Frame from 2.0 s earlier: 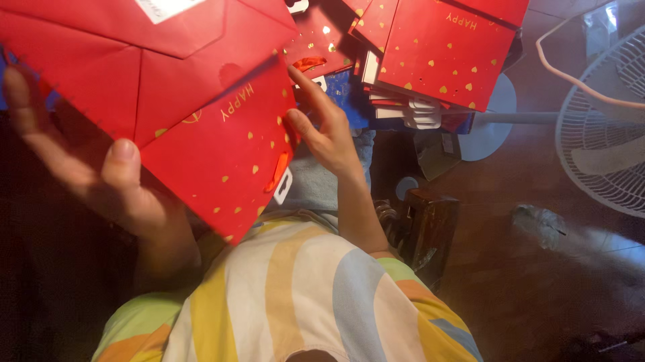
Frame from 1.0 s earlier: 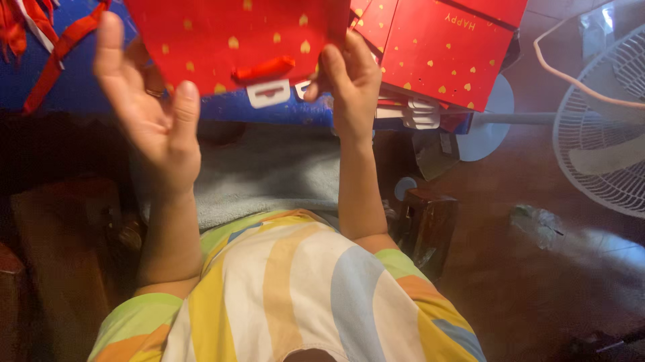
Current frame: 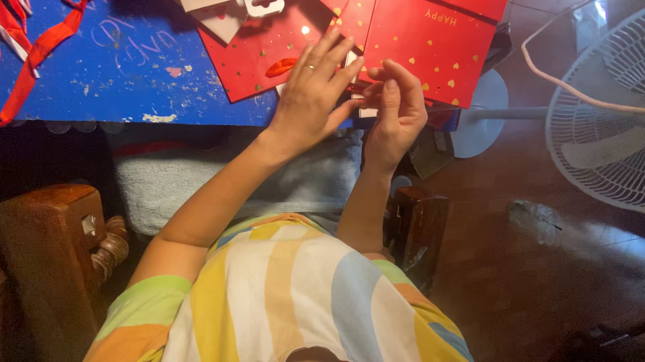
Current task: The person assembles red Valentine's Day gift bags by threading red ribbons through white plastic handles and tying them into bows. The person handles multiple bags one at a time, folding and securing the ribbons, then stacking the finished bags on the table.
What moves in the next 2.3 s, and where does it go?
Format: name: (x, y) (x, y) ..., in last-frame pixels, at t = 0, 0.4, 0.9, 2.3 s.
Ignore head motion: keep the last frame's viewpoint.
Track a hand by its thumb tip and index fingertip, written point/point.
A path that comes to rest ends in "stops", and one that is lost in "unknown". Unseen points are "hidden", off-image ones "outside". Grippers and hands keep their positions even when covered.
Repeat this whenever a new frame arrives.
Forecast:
red Valentine's gift bag without handles: (433, 42) (433, 42) (429, 43) (369, 39)
left hand: (353, 104)/(359, 59) (360, 92)/(366, 63) (378, 87)/(372, 71) (332, 112)/(343, 97)
right hand: (392, 81)/(388, 65) (394, 82)/(390, 67) (409, 84)/(406, 69) (384, 87)/(361, 87)

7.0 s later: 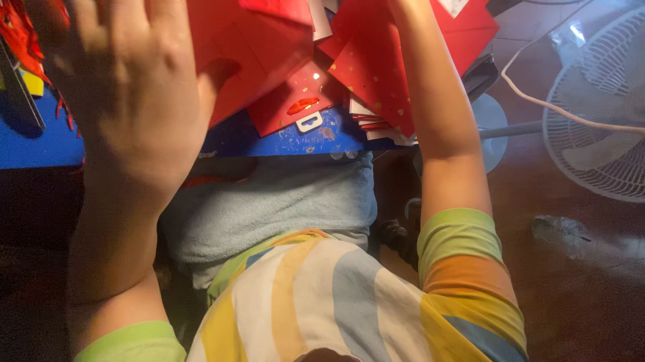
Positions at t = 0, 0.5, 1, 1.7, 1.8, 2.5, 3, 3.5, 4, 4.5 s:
red Valentine's gift bag without handles: (247, 50) (259, 54) (252, 82) (298, 108) (297, 109) (300, 88) (266, 76) (286, 89) (258, 119) (281, 134)
left hand: (169, 80)/(157, 38) (244, 89)/(200, 14) (208, 100)/(139, 19) (260, 131)/(238, 26) (259, 130)/(235, 24) (248, 115)/(229, 22) (219, 113)/(211, 22) (236, 118)/(210, 83) (150, 109)/(148, 69) (234, 105)/(200, 69)

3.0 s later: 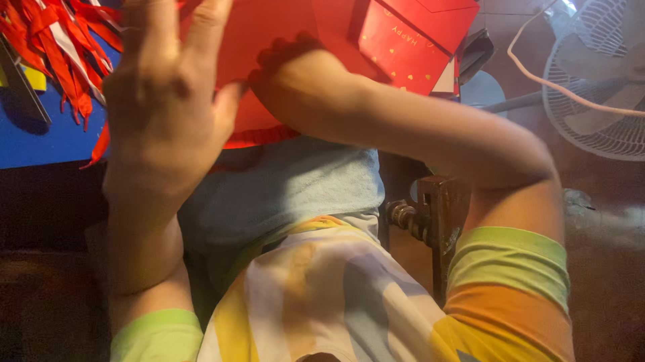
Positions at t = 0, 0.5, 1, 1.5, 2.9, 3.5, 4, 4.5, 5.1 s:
red Valentine's gift bag without handles: (272, 50) (295, 59) (264, 99) (287, 115) (279, 102) (279, 106) (276, 100) (278, 95) (270, 105)
red ribbon: hidden hidden hidden hidden hidden hidden (208, 56) (251, 80) (236, 86)
left hand: (230, 88)/outside (247, 92)/(222, 52) (159, 92)/(152, 54) (239, 88)/(202, 53) (263, 106)/(254, 80) unknown

